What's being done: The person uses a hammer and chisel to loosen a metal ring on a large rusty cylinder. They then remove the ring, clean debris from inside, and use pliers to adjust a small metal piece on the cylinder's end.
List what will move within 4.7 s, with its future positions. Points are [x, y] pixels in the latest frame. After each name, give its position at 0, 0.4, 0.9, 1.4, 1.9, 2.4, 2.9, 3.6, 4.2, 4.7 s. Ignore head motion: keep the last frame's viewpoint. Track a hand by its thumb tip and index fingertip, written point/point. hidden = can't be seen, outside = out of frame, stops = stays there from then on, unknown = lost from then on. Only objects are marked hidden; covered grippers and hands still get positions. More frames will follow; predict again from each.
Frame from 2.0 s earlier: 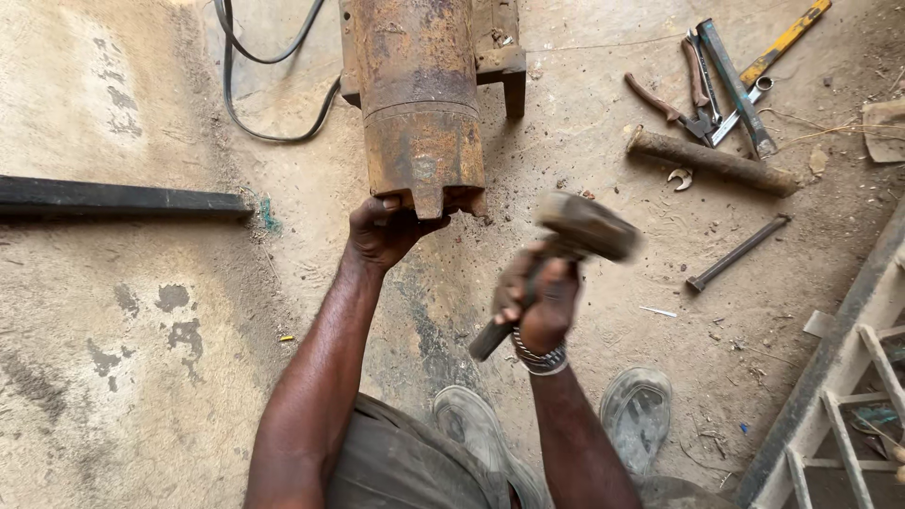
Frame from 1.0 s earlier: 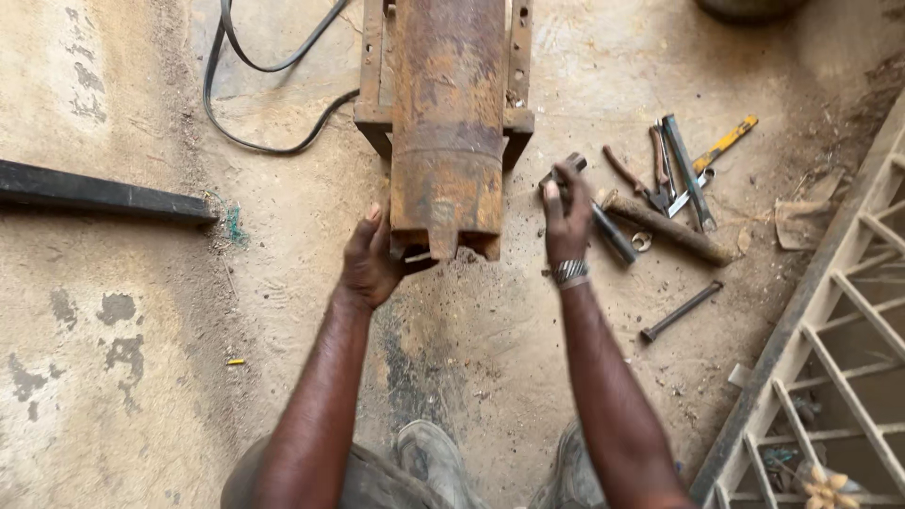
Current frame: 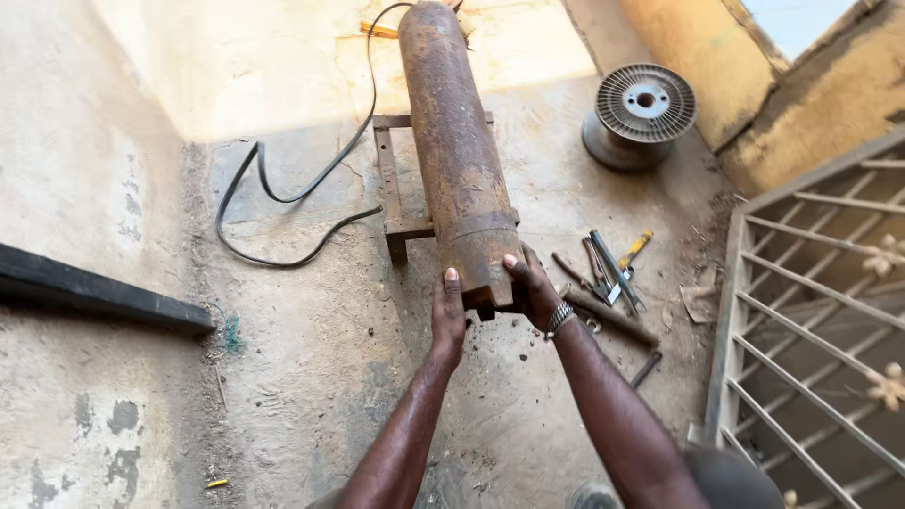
rusty notched end cap: [478, 271] [480, 268] [473, 265] [471, 269] [475, 266] [469, 270] [464, 277] [457, 276] [457, 276] [466, 267]
left hand: [452, 272]/[435, 274] [511, 282]/[427, 267] [501, 282]/[416, 255] [467, 291]/[405, 264] [457, 287]/[471, 274] [504, 289]/[405, 252] [460, 281]/[380, 257] [446, 289]/[395, 260] [429, 281]/[438, 262] [500, 279]/[404, 233]
right hand: [511, 260]/[510, 244] [527, 262]/[478, 272] [521, 257]/[462, 277] [512, 249]/[479, 259] [499, 251]/[479, 254] [525, 256]/[456, 245] [510, 255]/[487, 251] [481, 251]/[492, 235] [470, 264]/[500, 234] [501, 258]/[416, 255]

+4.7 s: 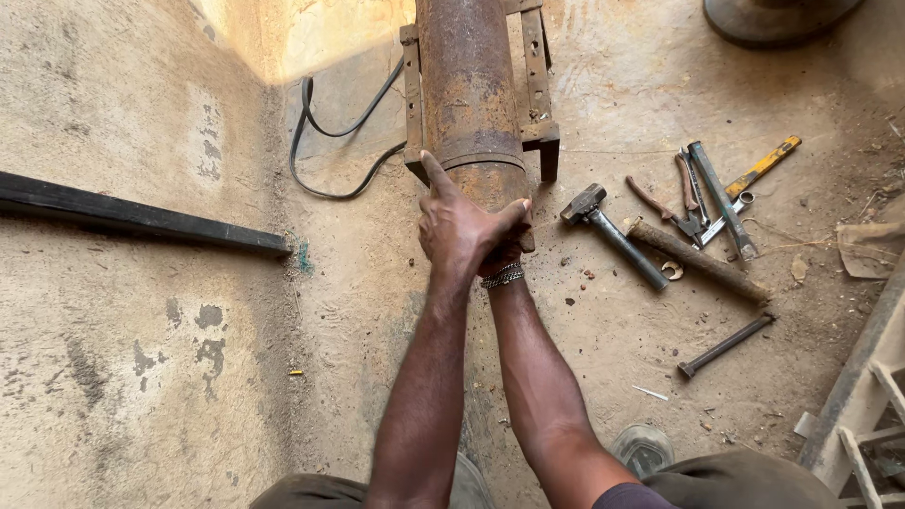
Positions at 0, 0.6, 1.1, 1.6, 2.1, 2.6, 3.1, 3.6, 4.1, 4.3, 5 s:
rusty notched end cap: [489, 195] [480, 205] [472, 201] [493, 190] [486, 202] [486, 193] [500, 187] [484, 205] [469, 206] [480, 213] [479, 217]
left hand: [525, 209]/[416, 158] [500, 211]/[412, 180] [440, 222]/[472, 197] [531, 210]/[422, 162] [504, 202]/[426, 189] [435, 220]/[493, 206] [539, 198]/[434, 170] [496, 199]/[413, 180] [422, 218]/[476, 206] [444, 204]/[427, 192] [432, 221]/[478, 208]
right hand: [534, 183]/[435, 182] [529, 160]/[520, 170] [475, 182]/[557, 131] [537, 170]/[476, 175] [529, 156]/[510, 162] [489, 194]/[573, 124] [528, 181]/[488, 180] [539, 161]/[502, 169] [459, 209]/[552, 140] [514, 159]/[560, 139] [482, 193]/[563, 130]

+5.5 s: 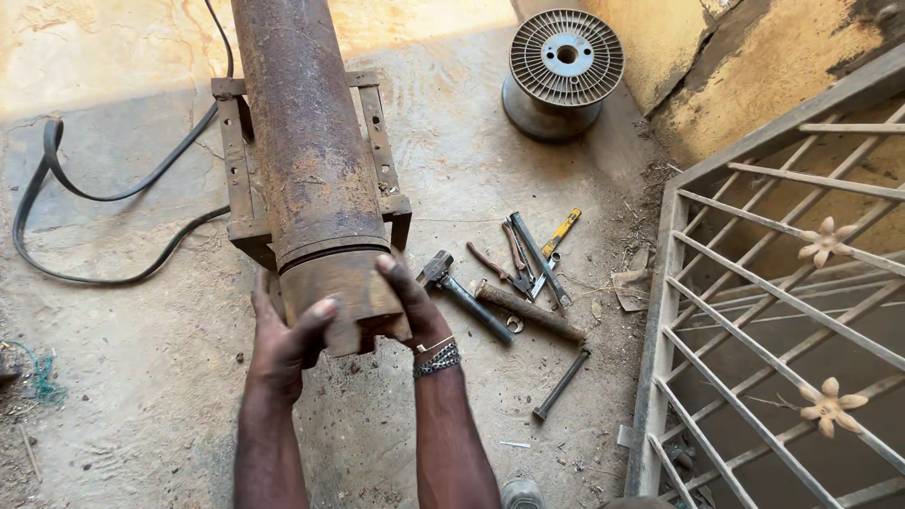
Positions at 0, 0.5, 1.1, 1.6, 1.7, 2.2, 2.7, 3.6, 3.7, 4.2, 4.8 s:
rusty notched end cap: [342, 298] [360, 276] [348, 292] [338, 291] [340, 293] [344, 285] [351, 271] [374, 370] [379, 377] [374, 330] [376, 329]
segmented thrust bearing: hidden hidden hidden hidden hidden hidden hidden [373, 372] [378, 378] [370, 333] [376, 324]
left hand: [343, 302]/[289, 266] [393, 286]/[268, 257] [339, 276]/[273, 276] [282, 295]/[340, 276] [276, 301]/[331, 282] [363, 279]/[288, 267] [386, 277]/[251, 248] [297, 342]/[340, 315] [307, 350]/[345, 324] [316, 310]/[329, 293] [294, 410]/[292, 375]
right hand: [368, 267]/[398, 244] [402, 255]/[350, 253] [397, 245]/[399, 223] [337, 285]/[417, 219] [346, 272]/[411, 205] [380, 241]/[347, 238] [401, 246]/[319, 262] [414, 320]/[421, 279] [421, 326]/[424, 288] [416, 280]/[427, 241] [369, 337]/[375, 315]

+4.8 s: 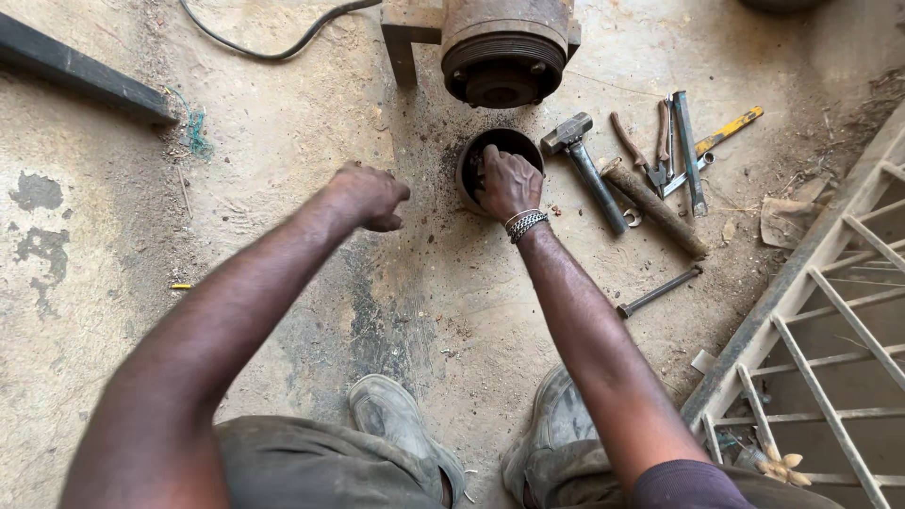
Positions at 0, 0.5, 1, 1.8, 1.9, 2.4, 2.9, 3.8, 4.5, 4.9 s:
rusty notched end cap: [496, 170] [496, 170] [496, 170] [487, 189] [491, 186] [478, 197] [468, 275] [526, 184] stops
segmented thrust bearing: [489, 173] [572, 177] [575, 194] [579, 220] [579, 220] [579, 220] [579, 220] [577, 224] [587, 229] [560, 229]
left hand: [399, 228]/[399, 197] [419, 191]/[415, 158] [385, 188]/[384, 159] [458, 132]/[475, 149] [467, 136]/[483, 152] [430, 143]/[428, 151] [478, 255]/[457, 227] [437, 215]/[432, 196] [434, 230]/[430, 211] [425, 233]/[419, 213]
right hand: [475, 186]/[488, 165] [601, 156]/[594, 163] [522, 195]/[532, 190] [529, 160]/[550, 159] [517, 163]/[561, 150] [459, 222]/[480, 162] [455, 295]/[483, 260] [555, 248]/[581, 179] [617, 216]/[589, 196] [590, 217]/[560, 196]

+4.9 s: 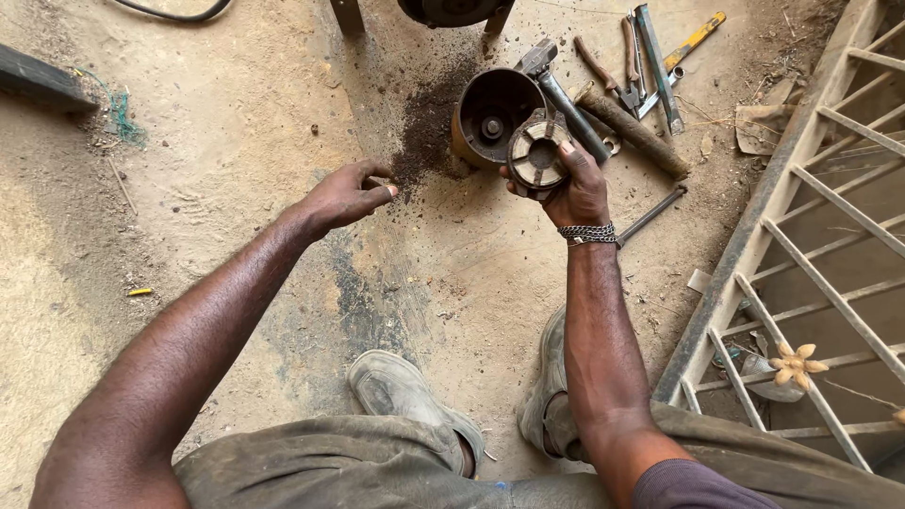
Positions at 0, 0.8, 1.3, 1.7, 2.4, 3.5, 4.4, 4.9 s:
segmented thrust bearing: [540, 154] [526, 164] [501, 118] [497, 117] stops
dark metal disc: [458, 9] [458, 9] [458, 9] [458, 9] [458, 9] [458, 9] [431, 10] [415, 29]
left hand: [397, 190]/[387, 173] [396, 197]/[384, 177] [398, 191]/[383, 169] [391, 192]/[376, 172] [382, 188]/[369, 169] [441, 68]/[406, 24] outside [471, 7]/[355, 10]
right hand: [568, 142]/[533, 129] [524, 162]/[538, 129] [483, 116]/[475, 90] [474, 108]/[472, 83] [497, 146]/[501, 127] [490, 30]/outside outside outside

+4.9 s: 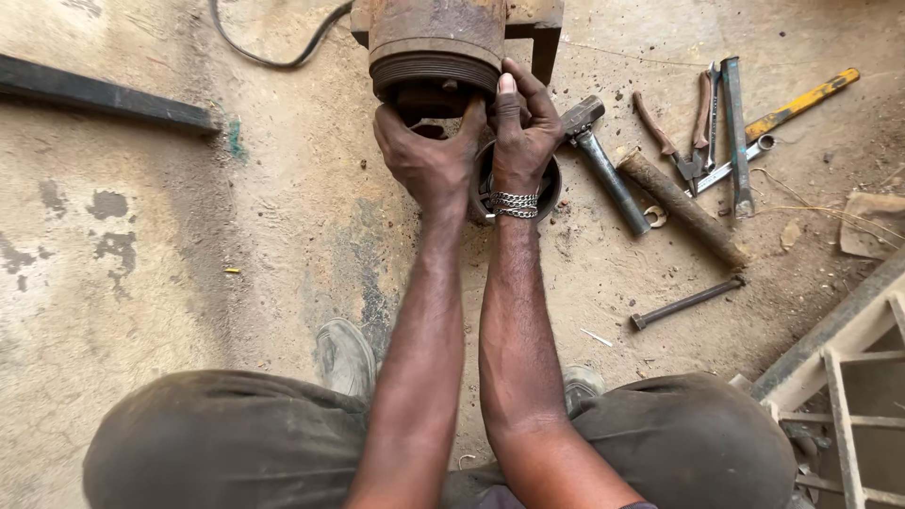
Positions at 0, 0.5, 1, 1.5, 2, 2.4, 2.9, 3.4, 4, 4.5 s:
dark metal disc: [431, 105] [438, 96] [468, 88] [497, 121] [531, 144] [511, 160] [499, 157] [511, 151] [465, 148] [445, 152]
left hand: [487, 85]/[381, 85] [420, 127]/[395, 102] [431, 128]/[429, 66] [455, 157]/[464, 119] [416, 154]/[409, 116] [461, 170]/[471, 145] [446, 163]/[504, 163] [441, 142]/[465, 176] [411, 139]/[489, 133] [397, 136]/[451, 121]
right hand: [504, 68]/[513, 45] [495, 110]/[511, 72] [415, 88]/[504, 56] [449, 126]/[538, 107] [509, 123]/[583, 146] [525, 165]/[536, 141] [468, 142]/[558, 137] [523, 158]/[612, 161] [649, 231]/[666, 225] [683, 157]/[735, 141]

